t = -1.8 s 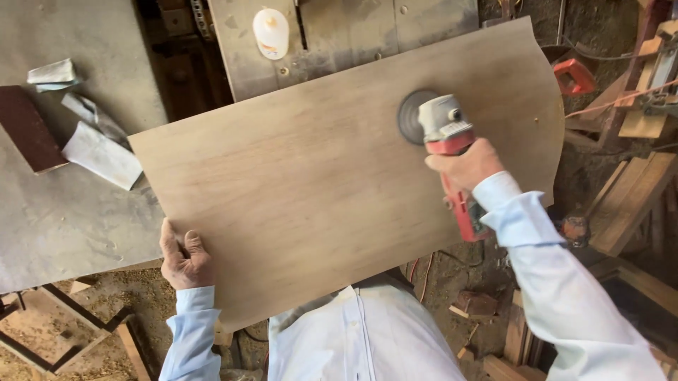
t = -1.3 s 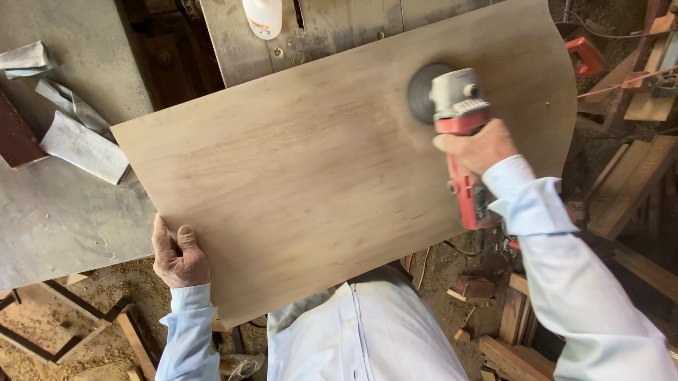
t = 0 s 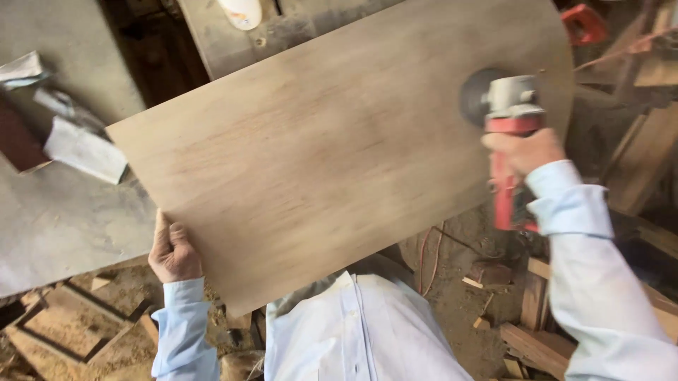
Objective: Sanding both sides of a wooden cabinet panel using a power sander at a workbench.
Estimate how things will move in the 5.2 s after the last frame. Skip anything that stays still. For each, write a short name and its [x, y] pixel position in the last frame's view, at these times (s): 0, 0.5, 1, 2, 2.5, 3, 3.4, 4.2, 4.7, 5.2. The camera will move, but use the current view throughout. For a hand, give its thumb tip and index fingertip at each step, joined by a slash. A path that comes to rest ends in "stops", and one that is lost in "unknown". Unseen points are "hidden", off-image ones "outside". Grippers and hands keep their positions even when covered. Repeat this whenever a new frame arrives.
red and silver power sander: [511, 125] [346, 193] [303, 230] [385, 183] [589, 89] [600, 88] [605, 109] [413, 179] [435, 185] [594, 125]
wooden cabinet panel with arched end: [350, 143] [360, 140] [353, 143] [324, 150] [318, 149] [317, 151] [324, 147] [332, 143] [334, 146] [334, 138]
left hand: [177, 224]/[159, 213] [174, 223]/[170, 209] [176, 220]/[173, 205] [196, 212]/[150, 204] [189, 205]/[153, 200] [178, 208]/[141, 207] [183, 207]/[148, 203] [200, 206]/[152, 197] [203, 206]/[156, 196] [192, 203]/[154, 194]
right hand: [489, 140]/[501, 149] [332, 216]/[359, 192] [298, 252]/[323, 229] [374, 205]/[392, 194] [565, 101]/[573, 109] [572, 101]/[596, 105] [581, 118]/[592, 127] [406, 195]/[422, 183] [424, 203]/[439, 195] [568, 135]/[582, 137]

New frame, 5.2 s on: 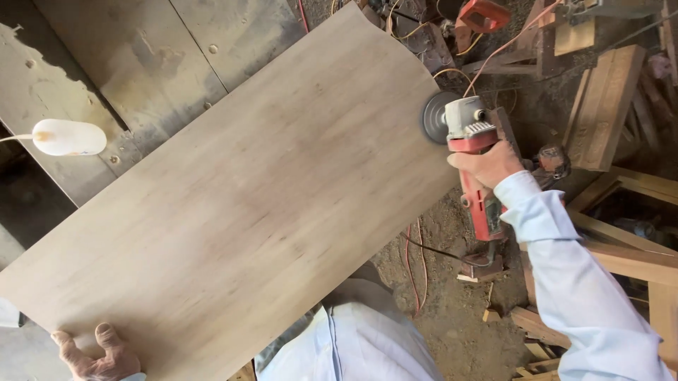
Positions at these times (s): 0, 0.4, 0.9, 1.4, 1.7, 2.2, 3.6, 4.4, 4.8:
red and silver power sander: [472, 145] [469, 160] [353, 250] [240, 339] [322, 284] [455, 189] [142, 292] [430, 112] [285, 215]
wooden cabinet panel with arched end: [249, 206] [255, 195] [261, 209] [246, 213] [243, 217] [242, 211] [242, 223] [261, 210] [239, 223]
left hand: [102, 326]/[55, 333] [99, 330]/[54, 336] [105, 336]/[59, 334] [103, 335]/[60, 327] [103, 334]/[58, 330] [92, 336]/[49, 336] [107, 335]/[68, 326] [102, 338]/[67, 330] [95, 347]/[62, 328]
right hand: [452, 159]/[467, 158] [453, 176]/[470, 181] [340, 273]/[363, 258] [244, 368]/[266, 332] [315, 307]/[336, 288] [438, 203]/[447, 214] [149, 321]/[180, 285] [411, 127]/[427, 139] [277, 239]/[294, 242]

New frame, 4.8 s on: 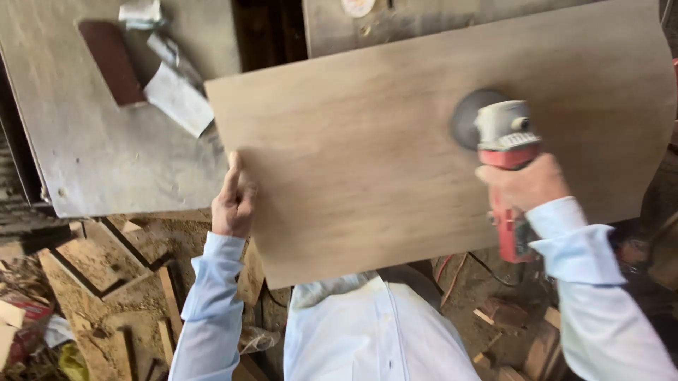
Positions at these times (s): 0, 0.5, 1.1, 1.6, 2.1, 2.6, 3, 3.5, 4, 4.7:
red and silver power sander: [506, 155] [314, 269] [512, 260] [399, 296] [571, 291] [418, 303] [196, 230] [45, 142] [44, 94] [43, 98]
wooden cabinet panel with arched end: [440, 143] [408, 151] [407, 154] [406, 156] [437, 158] [421, 223] [421, 223] [441, 159] [447, 154] [457, 155]
left hand: [250, 186]/[235, 155] [229, 172]/[231, 149] [243, 185]/[231, 153] [241, 186]/[229, 148] [257, 213]/[244, 192] [339, 359]/[354, 341] [219, 282]/[184, 243] [102, 189]/[44, 170] [108, 150]/[41, 127] [200, 104]/[140, 65]
right hand: [479, 173]/[495, 184] [314, 291]/[342, 270] [471, 262]/[493, 262] [386, 309]/[408, 301] [556, 281]/[536, 286] [432, 288]/[409, 260] [233, 278]/[234, 227] [406, 257]/[399, 224] [403, 249]/[408, 214] [357, 254]/[383, 203]

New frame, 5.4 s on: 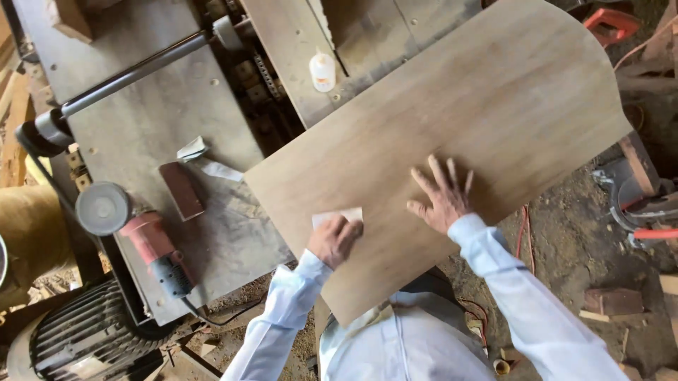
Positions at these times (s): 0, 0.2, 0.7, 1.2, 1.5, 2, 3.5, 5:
wooden cabinet panel with arched end: [440, 153] [442, 150] [472, 108] [467, 127] [496, 101] [473, 130] [509, 106] [439, 151]
white sandpaper sheet: [337, 220] [307, 236] [300, 211] [293, 185] hidden hidden hidden [316, 244]
left hand: [351, 233]/[357, 228] [315, 252]/[321, 238] [482, 101]/[491, 84] [300, 192]/[305, 183] [445, 94]/[456, 78] [276, 169]/[296, 157] [535, 32]/[528, 31] [315, 251]/[327, 242]
right hand: [408, 202]/[414, 170] [455, 144]/[469, 116] [479, 124]/[496, 100] [481, 125]/[500, 107] [476, 125]/[491, 104] [479, 132]/[496, 109] [479, 128]/[492, 106] [604, 113]/[625, 114]

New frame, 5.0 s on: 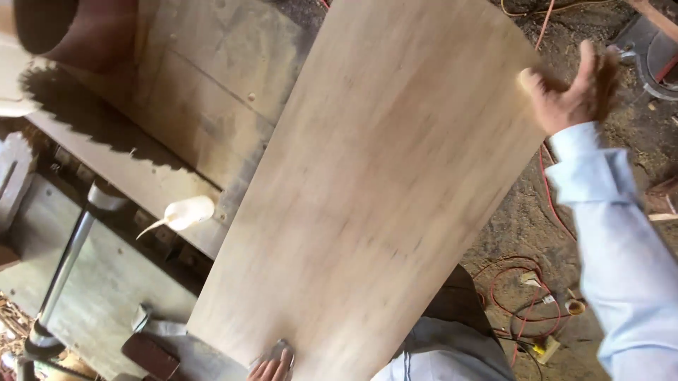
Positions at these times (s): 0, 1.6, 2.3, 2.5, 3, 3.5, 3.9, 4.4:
wooden cabinet panel with arched end: [366, 190] [364, 206] [387, 197] [364, 208] [379, 207] [398, 212] [396, 211] [404, 196]
white sandpaper sheet: [280, 352] [421, 172] [425, 221] [425, 234] hidden hidden hidden hidden
left hand: [285, 355]/[292, 341] [431, 187]/[432, 162] [524, 92]/[528, 66] [427, 250]/[436, 227] [453, 228]/[469, 209] [419, 331]/[423, 334] [553, 180]/[548, 181] [499, 200]/[522, 182]
right hand: [521, 83]/[552, 67] [542, 88]/[576, 71] [564, 96]/[564, 80] [559, 96]/[561, 78] [571, 100]/[554, 91] [659, 88]/[574, 85] [640, 79]/[561, 88] outside/[594, 67]

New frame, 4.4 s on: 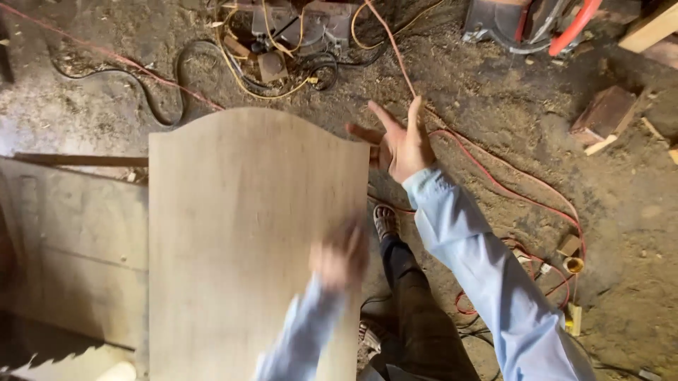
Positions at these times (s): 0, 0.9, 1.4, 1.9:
wooden cabinet panel with arched end: [254, 291] [265, 277] [283, 261] [302, 240]
white sandpaper sheet: hidden [335, 351] [353, 313] hidden
left hand: [362, 240]/[366, 219] [351, 353]/[349, 339] [372, 324]/[371, 319] outside
right hand: [423, 99]/[368, 103] [361, 149]/[352, 145] [354, 164]/[353, 154] [374, 139]/[399, 124]

